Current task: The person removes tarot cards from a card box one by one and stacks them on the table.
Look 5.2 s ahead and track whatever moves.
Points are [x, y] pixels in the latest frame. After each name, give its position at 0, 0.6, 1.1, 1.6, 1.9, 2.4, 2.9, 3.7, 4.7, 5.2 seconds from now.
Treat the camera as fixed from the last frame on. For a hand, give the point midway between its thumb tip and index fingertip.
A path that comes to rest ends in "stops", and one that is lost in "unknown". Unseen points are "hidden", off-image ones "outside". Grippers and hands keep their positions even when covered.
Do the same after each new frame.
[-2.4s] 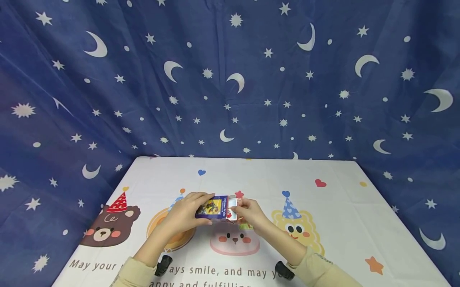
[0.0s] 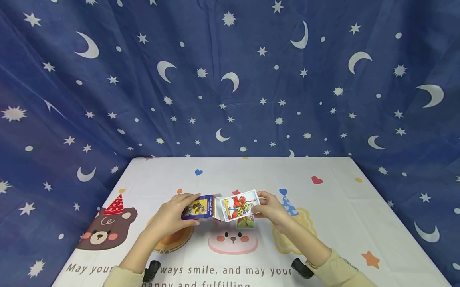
tarot card with knight on red horse: [240, 205] [244, 209] [248, 208] [249, 212] stops

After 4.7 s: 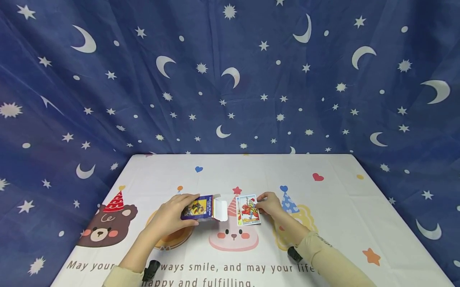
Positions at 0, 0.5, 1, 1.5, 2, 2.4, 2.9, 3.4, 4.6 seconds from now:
right hand: [256, 204] [255, 204] [255, 205] [255, 205] [256, 205] [256, 206] [255, 205] [252, 200] [245, 205]

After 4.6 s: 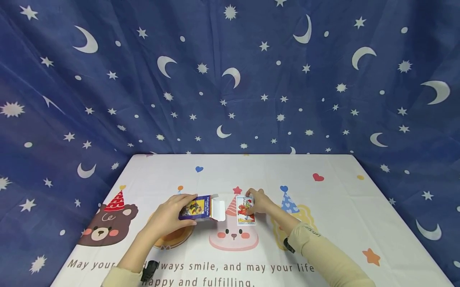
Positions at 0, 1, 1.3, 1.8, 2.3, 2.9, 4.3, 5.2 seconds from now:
blue tarot card box: [195, 208] [194, 208] [197, 209] [196, 208] [198, 210] [203, 211] [206, 205] [209, 204]
left hand: [197, 208] [196, 209] [197, 209] [198, 209] [199, 210] [203, 212] [207, 206] [210, 206]
right hand: [245, 205] [250, 199] [253, 195] [254, 197] [242, 208] [233, 211] [224, 204] [225, 205]

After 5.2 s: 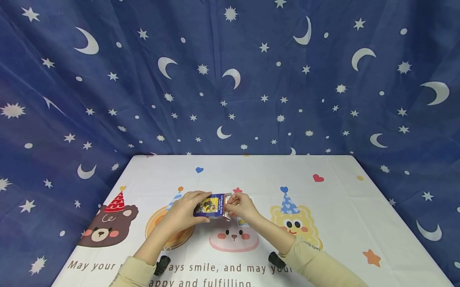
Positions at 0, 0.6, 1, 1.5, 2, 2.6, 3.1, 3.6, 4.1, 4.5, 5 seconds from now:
blue tarot card box: [209, 205] [208, 205] [208, 204] [206, 203] [206, 202] [204, 201] stops
yellow tarot card with four wands: hidden [227, 211] [226, 207] [227, 204] [229, 202] [230, 200] [233, 199] [236, 200] [243, 206] [250, 208] [252, 208]
right hand: [225, 206] [226, 207] [227, 206] [230, 204] [233, 204] [236, 202] [243, 200] [249, 199] [253, 199] [255, 198] [256, 195]

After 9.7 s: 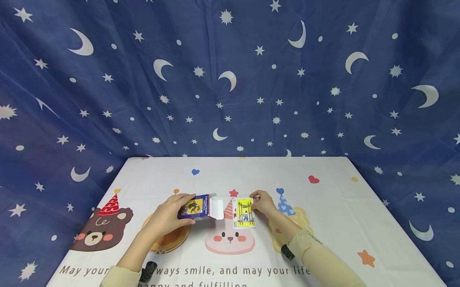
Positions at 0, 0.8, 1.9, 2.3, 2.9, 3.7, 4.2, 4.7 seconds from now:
right hand: [250, 203] [249, 203] [242, 204] [235, 202] [237, 203] [254, 202] stops

